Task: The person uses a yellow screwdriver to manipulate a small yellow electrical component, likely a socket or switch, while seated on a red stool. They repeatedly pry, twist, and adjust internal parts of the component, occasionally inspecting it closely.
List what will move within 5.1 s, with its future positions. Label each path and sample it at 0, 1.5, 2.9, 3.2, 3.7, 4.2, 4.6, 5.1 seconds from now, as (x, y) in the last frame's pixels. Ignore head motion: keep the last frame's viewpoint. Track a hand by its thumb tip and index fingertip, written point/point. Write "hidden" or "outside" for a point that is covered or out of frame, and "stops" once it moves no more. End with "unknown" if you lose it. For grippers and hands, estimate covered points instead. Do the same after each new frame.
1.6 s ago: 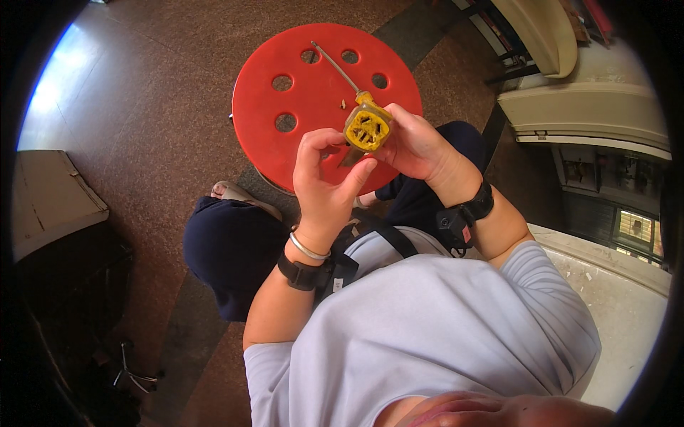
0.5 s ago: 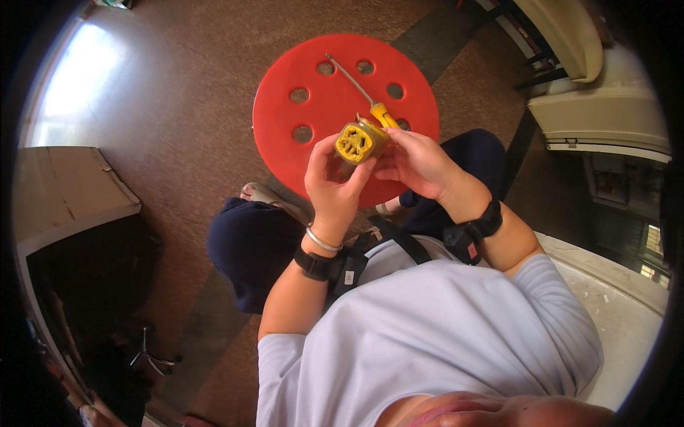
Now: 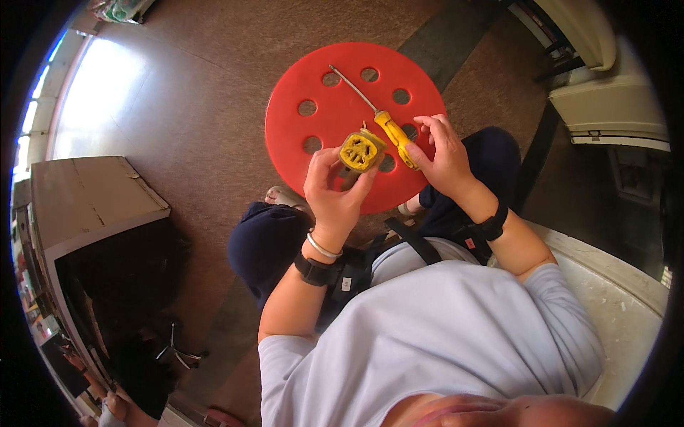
yellow and grey socket adapter: (360, 154) (326, 123) (336, 120) (329, 120) (326, 120) (319, 114) (313, 113) (313, 100)
yellow-handled screwdriver: (379, 115) (427, 148) (433, 136) (431, 125) (420, 138) (409, 138) (396, 148) (358, 153)
left hand: (372, 169)/(349, 154) (329, 137)/(315, 114) (341, 133)/(329, 107) (334, 134)/(318, 109) (339, 131)/(317, 111) (335, 124)/(311, 108) (331, 121)/(305, 109) (334, 99)/(310, 101)
right hand: (409, 146)/(418, 122) (461, 172)/(452, 146) (461, 162)/(452, 135) (459, 140)/(452, 124) (440, 153)/(437, 142) (428, 159)/(427, 150) (412, 171)/(413, 160) (372, 174)/(370, 177)

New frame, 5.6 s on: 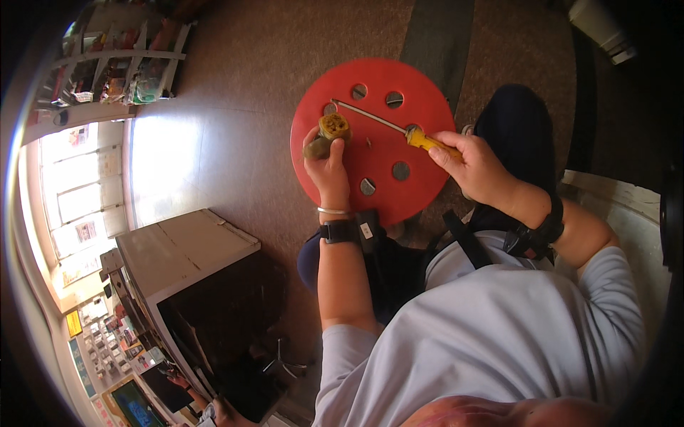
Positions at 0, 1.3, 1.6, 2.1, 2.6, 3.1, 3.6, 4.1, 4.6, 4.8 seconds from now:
yellow and grey socket adapter: (330, 133) (337, 134) (343, 135) (344, 134) (343, 140) (330, 140) (339, 140) (333, 140) stops
yellow-handled screwdriver: (405, 131) (414, 118) (416, 118) (414, 108) (408, 101) (400, 128) (404, 106) (402, 134) (397, 143) (397, 146)
left hand: (337, 138)/(320, 126) (348, 143)/(329, 128) (357, 144)/(334, 126) (357, 139)/(339, 128) (351, 140)/(341, 134) (327, 137)/(327, 133) (348, 141)/(338, 137) (337, 138)/(330, 137) (332, 137)/(326, 136) (331, 136)/(325, 135)
right hand: (431, 152)/(430, 145) (456, 132)/(439, 107) (463, 130)/(439, 106) (450, 116)/(431, 94) (447, 104)/(428, 83) (430, 141)/(420, 119) (440, 113)/(423, 93) (431, 150)/(425, 131) (422, 161)/(420, 141) (420, 164)/(419, 144)

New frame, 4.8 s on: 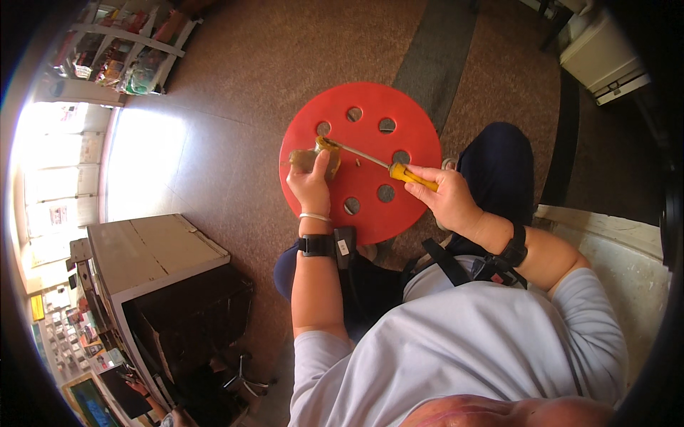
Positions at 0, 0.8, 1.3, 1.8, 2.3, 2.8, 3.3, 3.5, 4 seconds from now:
yellow and grey socket adapter: (322, 154) (321, 167) (330, 185) (335, 190) (337, 191) (337, 194) (335, 189) (336, 188) (354, 184)
yellow-handled screwdriver: (387, 167) (417, 131) (383, 120) (379, 132) (376, 135) stops
left hand: (323, 151)/(317, 150) (311, 183)/(316, 152) (312, 201)/(338, 164) (312, 202)/(341, 169) (313, 206)/(345, 173) (319, 207)/(345, 173) (317, 203)/(343, 170) (322, 201)/(340, 169) (371, 200)/(343, 176)
right hand: (408, 186)/(408, 167) (441, 157)/(437, 142) (399, 145)/(402, 132) (396, 152)/(398, 137) (393, 154)/(396, 141) stops

